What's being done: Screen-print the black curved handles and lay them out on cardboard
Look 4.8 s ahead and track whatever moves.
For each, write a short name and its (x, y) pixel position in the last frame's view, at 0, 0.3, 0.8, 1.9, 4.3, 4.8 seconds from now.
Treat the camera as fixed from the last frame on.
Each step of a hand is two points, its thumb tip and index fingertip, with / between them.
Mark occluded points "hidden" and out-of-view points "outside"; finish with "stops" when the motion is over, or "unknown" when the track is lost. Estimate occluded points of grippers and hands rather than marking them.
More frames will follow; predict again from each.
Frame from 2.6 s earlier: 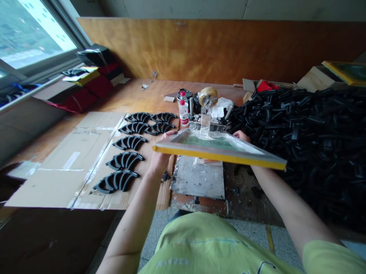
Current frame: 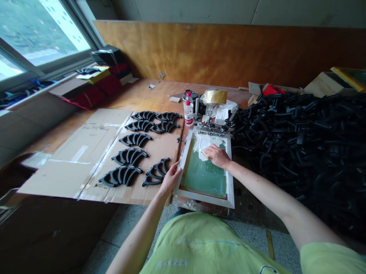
green mesh printing screen frame: (206, 169) (206, 168) (226, 129) (220, 133) stops
small wooden squeegee: (206, 153) (206, 143) hidden (210, 120) stops
black curved handle: hidden hidden (211, 154) (153, 182) hidden hidden
left hand: (182, 168)/(180, 163) (182, 167)/(179, 162) (178, 123)/(184, 123) (152, 182)/(154, 191) unknown
right hand: (210, 154)/(206, 155) (206, 148)/(202, 142) (232, 142)/(231, 141) (241, 147)/(240, 146) (221, 121)/(218, 121) unknown

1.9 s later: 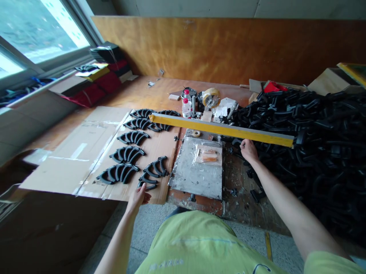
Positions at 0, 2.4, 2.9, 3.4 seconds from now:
right hand: (239, 146)/(238, 145) (218, 119)/(215, 119) unknown

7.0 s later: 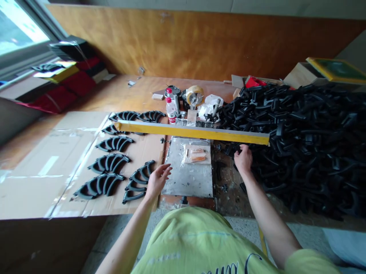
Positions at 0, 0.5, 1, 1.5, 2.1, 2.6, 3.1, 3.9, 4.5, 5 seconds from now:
green mesh printing screen frame: (192, 132) (192, 132) (186, 166) (189, 169) (189, 168) (190, 169) (208, 128) (204, 122) stops
small wooden squeegee: (192, 117) (192, 117) (192, 117) (192, 135) (191, 154) (188, 133) hidden hidden hidden hidden
black curved handle: (237, 151) (191, 153) hidden hidden hidden hidden (196, 153) (186, 154) (122, 205) (122, 207)
left hand: (172, 167)/(172, 165) (149, 142)/(152, 139) (147, 153)/(159, 152) (166, 171)/(164, 163) (166, 171)/(166, 165) (163, 170)/(163, 163) (144, 125)/(157, 125) (180, 180)/(185, 179) (129, 201)/(136, 199) (123, 202)/(135, 203)
right hand: (236, 151)/(238, 145) (193, 155)/(188, 152) unknown

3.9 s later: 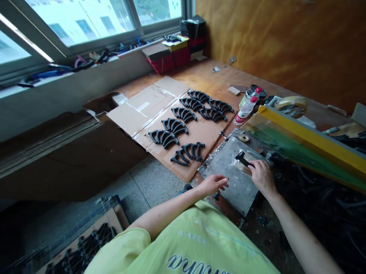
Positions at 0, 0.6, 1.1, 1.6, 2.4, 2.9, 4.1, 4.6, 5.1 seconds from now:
black curved handle: (244, 160) (172, 162) (170, 164) (167, 156) (168, 156) (168, 156) (168, 156) (171, 158) (173, 160)
bunch of black curved handles: (190, 152) (188, 152) (188, 148) (187, 147) (188, 145) (189, 146) (195, 135) (206, 122) (209, 125)
left hand: (230, 179)/(230, 181) (176, 163)/(179, 164) (171, 159)/(176, 167) (181, 158)/(181, 157) (186, 157)/(187, 148) (189, 156)/(189, 147) (197, 146)/(197, 141) (205, 132)/(207, 126) (179, 165)/(174, 163)
right hand: (247, 166)/(245, 163) (192, 155)/(196, 151) (193, 151)/(195, 150) (191, 151)/(194, 149) (188, 151)/(192, 151) (197, 153)/(192, 151) (200, 144)/(199, 141) (207, 132)/(206, 127) (254, 171)/(250, 168)

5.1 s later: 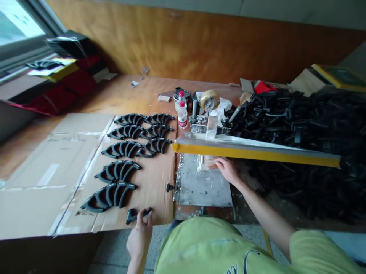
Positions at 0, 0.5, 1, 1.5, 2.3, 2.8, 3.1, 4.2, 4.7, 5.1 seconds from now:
green mesh printing screen frame: (246, 151) (246, 151) (246, 151) (247, 146) (210, 178) (211, 177) (215, 180) (237, 145) (237, 145) (228, 170)
small wooden squeegee: (212, 126) (212, 126) (212, 126) (212, 126) (210, 144) (210, 159) (210, 144) (216, 128) stops
black curved handle: (139, 215) (163, 175) (166, 173) stops
black curved handle: hidden (233, 173) (210, 162) (213, 164) hidden hidden hidden (155, 180) (162, 180) (162, 180)
black curved handle: hidden hidden hidden hidden hidden hidden hidden (240, 153) (214, 158) hidden
left hand: (150, 212)/(145, 212) (166, 182)/(166, 179) (169, 177)/(170, 175) (170, 140)/(178, 136) (185, 179)/(181, 170) (185, 179)/(181, 172) (185, 179)/(180, 169) (156, 174)/(161, 185) (167, 157)/(168, 164) (177, 155)/(186, 154)
right hand: (217, 164)/(213, 164) (234, 177)/(234, 169) (216, 164)/(209, 161) (203, 169)/(199, 159) (210, 147)/(207, 145) (214, 158)/(211, 159) (210, 147)/(206, 138) (240, 156)/(237, 154) (222, 162)/(215, 157) (229, 155)/(223, 151)

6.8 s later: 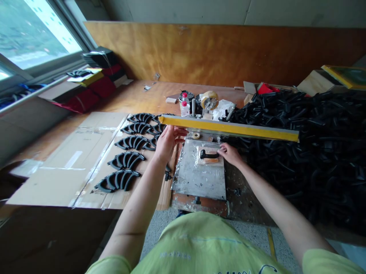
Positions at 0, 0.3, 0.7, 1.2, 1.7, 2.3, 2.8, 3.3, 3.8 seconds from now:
black curved handle: (209, 155) (208, 155) (199, 165) hidden hidden (192, 191) (190, 195) (189, 192) (200, 186)
white tissue: hidden hidden hidden (228, 121) (229, 123) (199, 170) (180, 180) (181, 174) (203, 163)
left hand: (173, 124)/(182, 126) (187, 151)/(191, 150) (200, 164)/(202, 167) unknown
right hand: (217, 155)/(217, 149) (214, 158)/(211, 155) (209, 173)/(205, 170) (230, 123)/(228, 120) (229, 121)/(229, 123) (203, 179)/(203, 179) (188, 187)/(190, 185) (186, 175)/(186, 174) (207, 171)/(201, 169)

